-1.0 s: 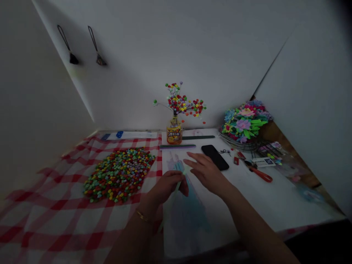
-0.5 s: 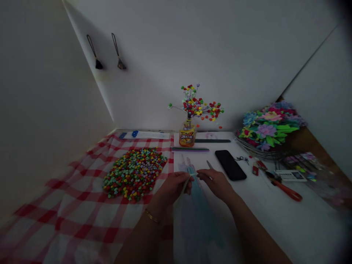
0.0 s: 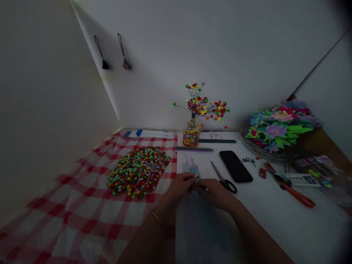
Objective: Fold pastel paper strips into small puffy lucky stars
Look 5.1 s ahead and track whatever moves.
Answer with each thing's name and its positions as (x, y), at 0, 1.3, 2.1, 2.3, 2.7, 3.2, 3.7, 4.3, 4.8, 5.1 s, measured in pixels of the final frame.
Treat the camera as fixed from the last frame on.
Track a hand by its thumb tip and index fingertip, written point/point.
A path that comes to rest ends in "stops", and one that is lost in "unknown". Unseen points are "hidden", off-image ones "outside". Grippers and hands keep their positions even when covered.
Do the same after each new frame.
left hand: (197, 178)/(199, 183) (196, 175)/(194, 183) (198, 184)/(198, 187) (198, 181)/(196, 183) (199, 180)/(196, 178) (197, 177)/(194, 177) (196, 179)/(194, 180) (200, 183)/(197, 179) (199, 182)/(196, 179) (196, 177)/(193, 177)
right hand: (198, 187)/(197, 193) (199, 182)/(200, 180) (202, 183)/(196, 179) (203, 180)/(200, 178) (202, 178)/(200, 175) (201, 179)/(201, 178) (207, 172)/(208, 175) (204, 176)/(205, 178) (204, 176)/(204, 178) (199, 180)/(200, 179)

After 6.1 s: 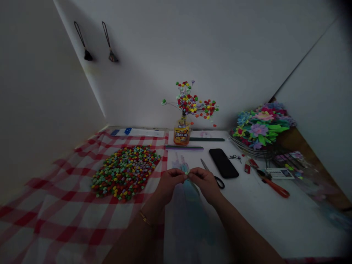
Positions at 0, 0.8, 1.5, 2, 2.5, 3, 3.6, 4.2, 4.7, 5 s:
right hand: (189, 174)/(189, 176) (190, 175)/(191, 179) (190, 182)/(192, 183) (190, 174)/(192, 178) (188, 175)/(191, 179) (188, 176)/(189, 180) (186, 177)/(188, 181) (190, 175)/(193, 178) (191, 175)/(193, 180) (188, 177)/(190, 180)

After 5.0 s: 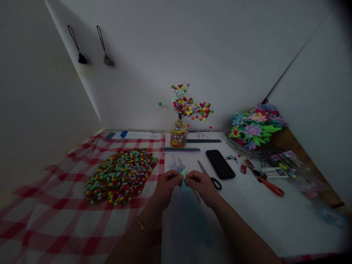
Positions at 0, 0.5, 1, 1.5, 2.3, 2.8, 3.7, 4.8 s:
light green paper strip: (184, 175) (185, 176) (185, 176) (184, 176) (186, 181) (184, 176) (184, 177) (190, 187)
left hand: (183, 177)/(181, 179) (184, 177)/(183, 179) (182, 174)/(183, 180) (184, 177)/(183, 180) (185, 180)/(184, 180) (183, 179)/(181, 178) (185, 181)/(183, 181) (186, 186)/(190, 186)
right hand: (185, 180)/(187, 182) (186, 181)/(189, 184) (187, 180)/(188, 183) (187, 183)/(188, 185) (187, 180)/(190, 184) (185, 181)/(188, 183) (185, 185)/(188, 188) (190, 190)/(190, 185)

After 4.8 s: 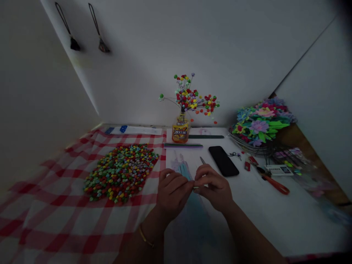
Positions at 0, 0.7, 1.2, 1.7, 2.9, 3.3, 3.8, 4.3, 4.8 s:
light green paper strip: (195, 187) (195, 178) (188, 175) (192, 177) (189, 178) (189, 178) (192, 179) (188, 178) (197, 180)
left hand: (191, 185)/(195, 185) (193, 182)/(193, 183) (186, 174)/(185, 173) (190, 178)/(188, 180) (186, 178)/(186, 182) (187, 178)/(186, 183) (192, 181)/(191, 181) (186, 177)/(185, 179) (188, 183)/(189, 185)
right hand: (195, 190)/(195, 185) (197, 180)/(197, 176) (190, 182)/(192, 186) (194, 176)/(195, 177) (194, 181)/(190, 177) (194, 179)/(192, 180) (194, 178)/(195, 178) (194, 178)/(192, 174) (194, 178)/(191, 178)

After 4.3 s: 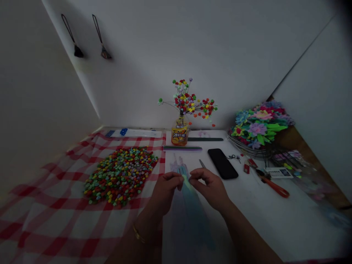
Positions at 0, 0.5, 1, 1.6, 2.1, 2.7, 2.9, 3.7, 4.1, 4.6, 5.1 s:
light green paper strip: (186, 180) (195, 182) (193, 175) (192, 175) (194, 176) (194, 177) (194, 175) (194, 178) (193, 176) (197, 179) (195, 186)
left hand: (184, 179)/(183, 182) (186, 185)/(187, 187) (189, 184)/(189, 182) (191, 182)/(187, 178) (189, 183)/(186, 181) (190, 184)/(187, 183) (189, 183)/(187, 180) (190, 182)/(189, 179) (188, 182)/(188, 178) (188, 184)/(191, 186) (187, 179)/(187, 186)
right hand: (192, 181)/(190, 176) (192, 180)/(189, 180) (192, 176)/(194, 185) (193, 174)/(196, 183) (193, 177)/(194, 182) (192, 179)/(194, 182) (192, 180)/(194, 181) (193, 177)/(193, 181) (193, 177)/(193, 181) (192, 180)/(190, 181) (196, 182)/(190, 183)

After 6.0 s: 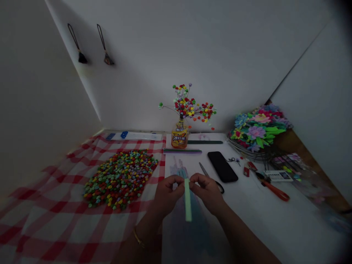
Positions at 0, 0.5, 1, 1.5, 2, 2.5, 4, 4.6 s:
light green paper strip: (187, 189) (185, 177) (196, 176) (194, 178) (196, 177) (196, 177) (196, 179) (193, 189)
left hand: (186, 184)/(186, 187) (186, 181)/(184, 181) (188, 187)/(188, 186) (189, 187)/(187, 187) (189, 185)/(188, 184) (189, 184)/(191, 180) (185, 184)/(186, 184) (188, 190)/(189, 190)

